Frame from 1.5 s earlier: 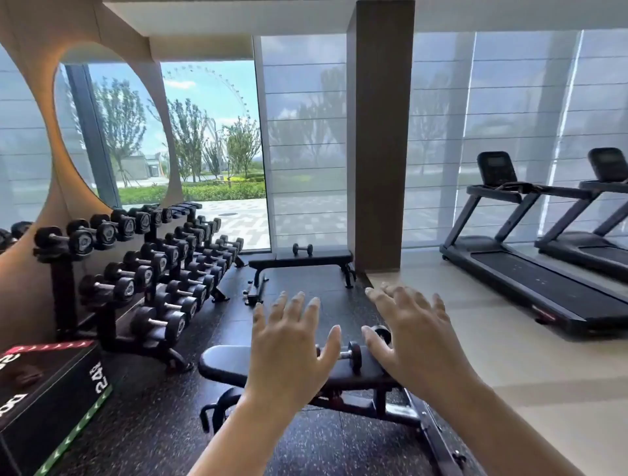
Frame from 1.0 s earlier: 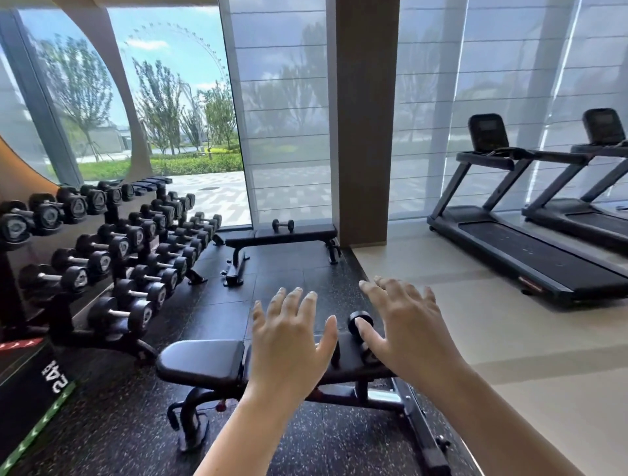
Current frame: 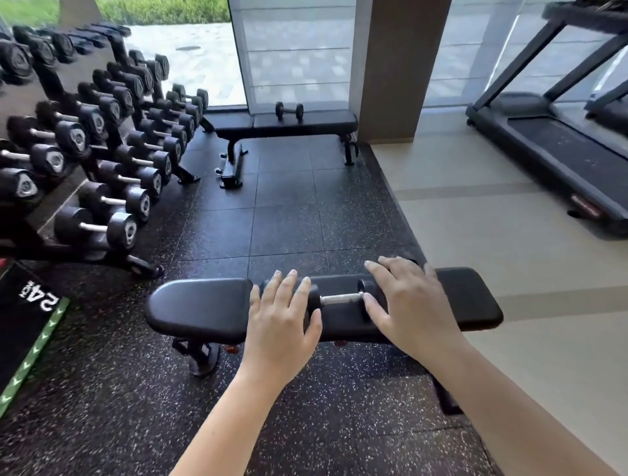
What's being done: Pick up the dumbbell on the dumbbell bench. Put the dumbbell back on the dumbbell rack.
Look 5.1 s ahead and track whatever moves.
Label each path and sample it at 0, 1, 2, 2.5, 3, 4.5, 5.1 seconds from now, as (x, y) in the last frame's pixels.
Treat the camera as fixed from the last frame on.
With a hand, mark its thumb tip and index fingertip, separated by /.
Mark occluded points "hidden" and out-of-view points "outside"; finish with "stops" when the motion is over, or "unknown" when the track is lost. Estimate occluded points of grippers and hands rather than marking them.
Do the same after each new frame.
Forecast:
black round dumbbell with chrome handle: (339, 298) (339, 298) (339, 298) (340, 301) (343, 309) (302, 208) (122, 280)
left hand: (314, 313)/(304, 284) (320, 259)/(315, 244) (320, 304)/(318, 290) (321, 308)/(321, 291) (316, 312)/(321, 295) (276, 168)/(271, 145) (86, 235)/(74, 212)
right hand: (363, 292)/(365, 257) (335, 257)/(336, 242) (329, 303)/(328, 296) (330, 305)/(325, 298) (333, 314)/(327, 307) (292, 211)/(279, 183) (111, 293)/(73, 258)

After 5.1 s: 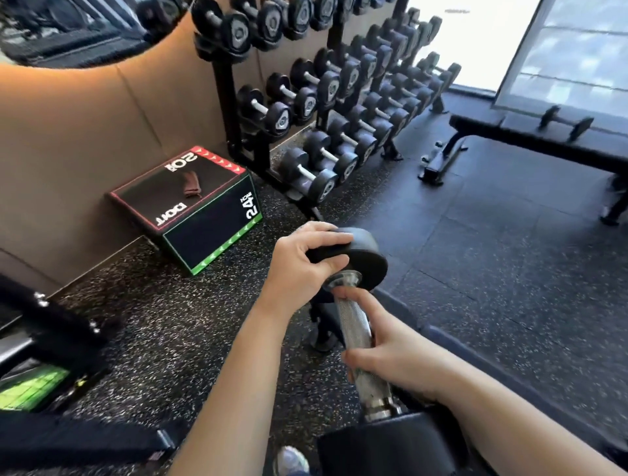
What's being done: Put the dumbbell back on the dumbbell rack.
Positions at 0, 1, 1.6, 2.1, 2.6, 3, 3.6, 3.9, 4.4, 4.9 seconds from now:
black round dumbbell with chrome handle: (360, 343) (247, 150) (299, 96) (348, 68) (415, 55) (439, 48) (461, 27) (465, 22) (464, 12) (447, 5)
left hand: (348, 259)/(353, 231) (249, 117)/(250, 97) (310, 68)/(313, 52) (364, 41)/(370, 26) (426, 31)/(432, 16) (448, 27)/(455, 14) (469, 8)/outside (471, 5)/outside outside outside
right hand: (343, 352)/(328, 287) (241, 160)/(234, 122) (291, 96)/(297, 74) (341, 66)/(351, 46) (407, 56)/(414, 36) (432, 48)/(437, 30) (454, 26)/(460, 11) (460, 22)/(463, 8) (459, 15)/(457, 3) (442, 10)/outside

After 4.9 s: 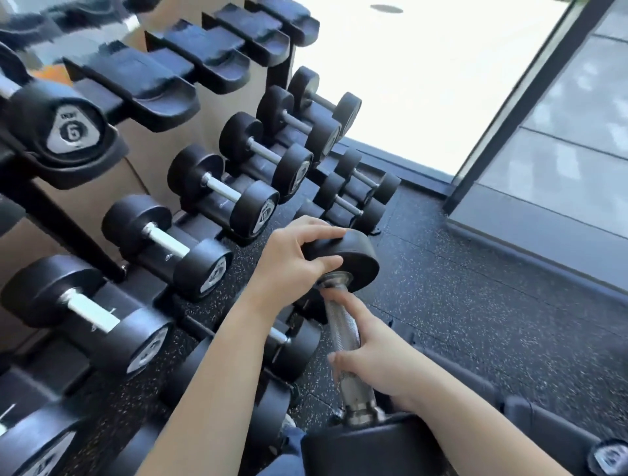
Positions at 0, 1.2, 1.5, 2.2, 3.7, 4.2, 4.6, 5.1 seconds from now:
black round dumbbell with chrome handle: (347, 345) (290, 149) (278, 136) (211, 101) (127, 69) (126, 61) (123, 46) (124, 47)
left hand: (338, 259)/(349, 227) (259, 104)/(253, 83) (243, 94)/(234, 76) (168, 43)/(157, 25) (86, 13)/outside (121, 40)/(108, 29) (146, 50)/(133, 39) (152, 67)/(133, 43)
right hand: (328, 352)/(317, 286) (281, 144)/(256, 117) (271, 131)/(243, 108) (201, 87)/(171, 62) (118, 57)/(93, 35) (126, 57)/(102, 38) (144, 42)/(130, 30) (164, 62)/(143, 41)

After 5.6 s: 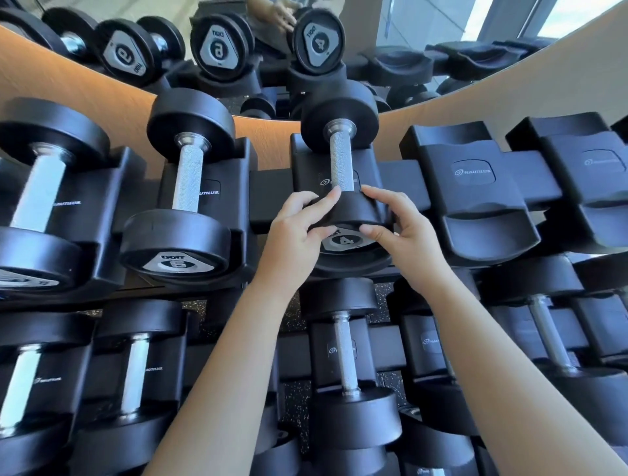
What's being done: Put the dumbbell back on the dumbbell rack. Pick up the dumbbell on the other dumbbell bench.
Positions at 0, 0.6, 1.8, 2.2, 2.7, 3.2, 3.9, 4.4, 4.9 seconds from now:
left hand: (329, 227)/(333, 185) (340, 226)/(338, 184) (334, 228)/(325, 188) (317, 264)/(306, 227) (306, 352)/(297, 320) (210, 432)/(198, 392) outside outside unknown
right hand: (358, 228)/(361, 187) (372, 231)/(377, 192) (379, 229)/(386, 192) (380, 258)/(393, 213) (365, 348)/(370, 304) (254, 436)/(257, 383) outside outside unknown

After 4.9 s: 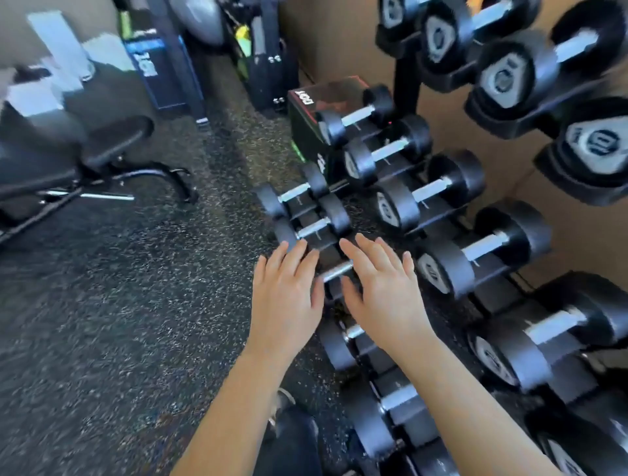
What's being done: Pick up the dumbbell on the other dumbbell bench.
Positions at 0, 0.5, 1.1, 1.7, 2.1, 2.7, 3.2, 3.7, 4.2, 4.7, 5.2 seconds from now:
left hand: (317, 280)/(311, 255) (169, 207)/(159, 184) (44, 199)/(26, 182) outside outside outside outside outside outside outside outside
right hand: (346, 278)/(346, 241) (185, 199)/(180, 166) (63, 177)/(49, 155) (2, 102)/outside outside outside outside outside outside outside outside

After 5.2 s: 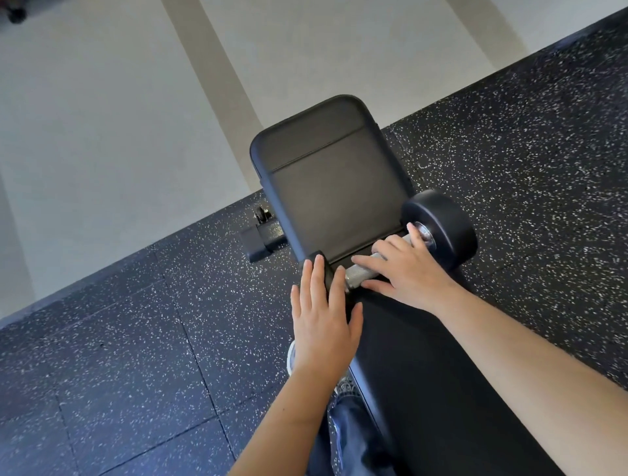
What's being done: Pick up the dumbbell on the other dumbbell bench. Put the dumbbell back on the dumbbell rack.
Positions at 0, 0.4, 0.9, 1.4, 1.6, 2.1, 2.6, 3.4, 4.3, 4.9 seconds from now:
black round dumbbell with chrome handle: (381, 258) (387, 266) (392, 282) (391, 288) (392, 310) (351, 349) outside hidden hidden hidden
left hand: (355, 309)/(336, 274) (358, 317)/(340, 276) (345, 325)/(342, 281) (354, 333)/(345, 282) (339, 317)/(325, 271) (287, 300)/(282, 258) outside unknown
right hand: (368, 284)/(361, 258) (360, 287)/(361, 267) (367, 299)/(354, 276) (366, 300)/(345, 275) (366, 313)/(348, 286) (329, 340)/(320, 300) outside/(131, 420) unknown

